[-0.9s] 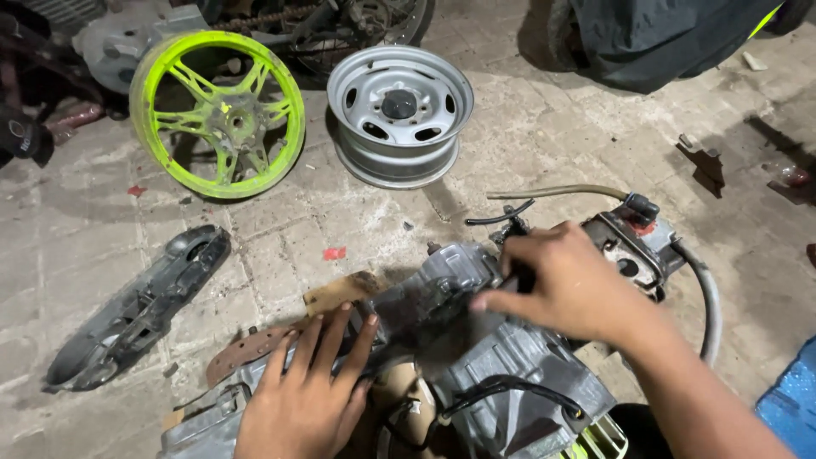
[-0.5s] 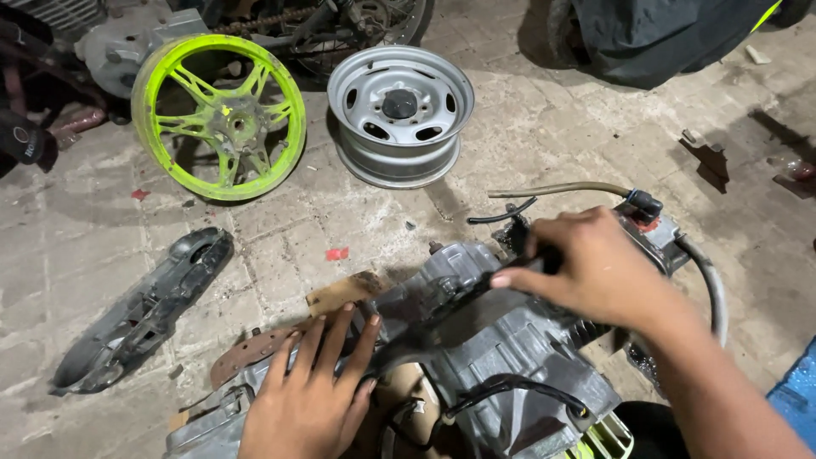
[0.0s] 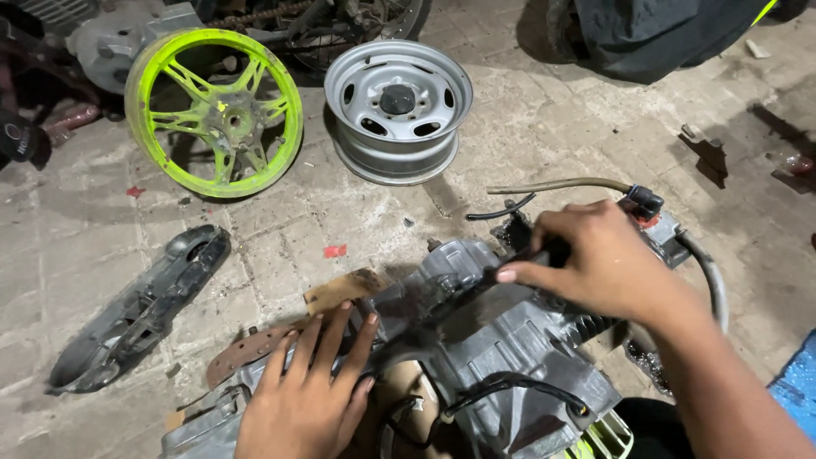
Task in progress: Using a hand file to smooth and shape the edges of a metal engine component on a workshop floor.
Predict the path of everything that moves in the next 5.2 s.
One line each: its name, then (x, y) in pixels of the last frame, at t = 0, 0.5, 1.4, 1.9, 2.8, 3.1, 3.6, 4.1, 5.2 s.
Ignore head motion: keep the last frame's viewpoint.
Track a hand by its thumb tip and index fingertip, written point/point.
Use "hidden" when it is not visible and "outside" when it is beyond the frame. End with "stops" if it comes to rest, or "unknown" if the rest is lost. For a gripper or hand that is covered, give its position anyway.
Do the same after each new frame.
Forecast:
long dark wire brush: (495, 283) (500, 285) (538, 269) (541, 266) (511, 290) (466, 319) (481, 305) (478, 309) (509, 289)
right hand: (509, 274)/(547, 264) (508, 277)/(545, 262) (532, 257)/(569, 245) (534, 257)/(570, 238) (507, 295)/(548, 259) (460, 321)/(505, 283) (478, 305)/(517, 270) (476, 315)/(510, 281) (553, 194)/(565, 252)

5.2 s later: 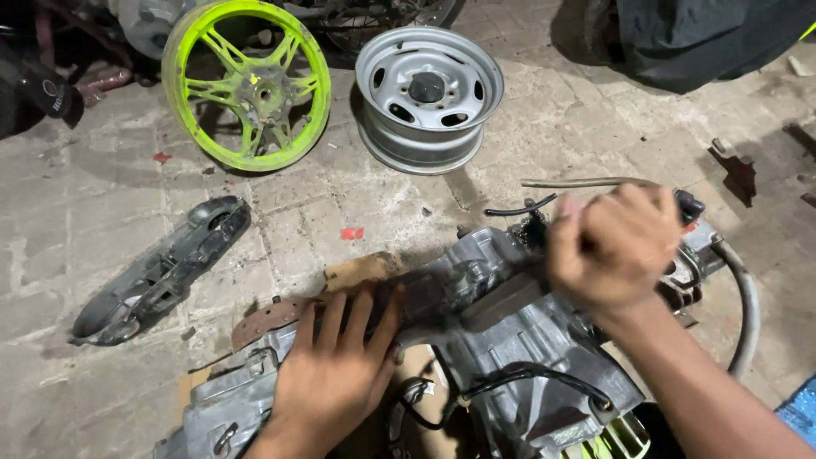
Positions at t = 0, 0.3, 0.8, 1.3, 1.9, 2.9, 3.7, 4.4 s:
long dark wire brush: (542, 280) (610, 236) (508, 305) (558, 264) (575, 264) (520, 308) (545, 276) (534, 287)
left hand: (389, 355)/(391, 286) (385, 350)/(393, 291) (383, 343)/(390, 292) (396, 343)/(395, 295) (395, 347)/(394, 296) (397, 348)/(397, 297) (406, 341)/(395, 291) (409, 344)/(397, 294)
right hand: (596, 190)/(604, 248) (712, 140)/(704, 217) (539, 212)/(559, 265) (605, 168)/(619, 232) (619, 178)/(632, 238) (530, 229)/(559, 263) (571, 196)/(584, 237) (553, 210)/(570, 249)

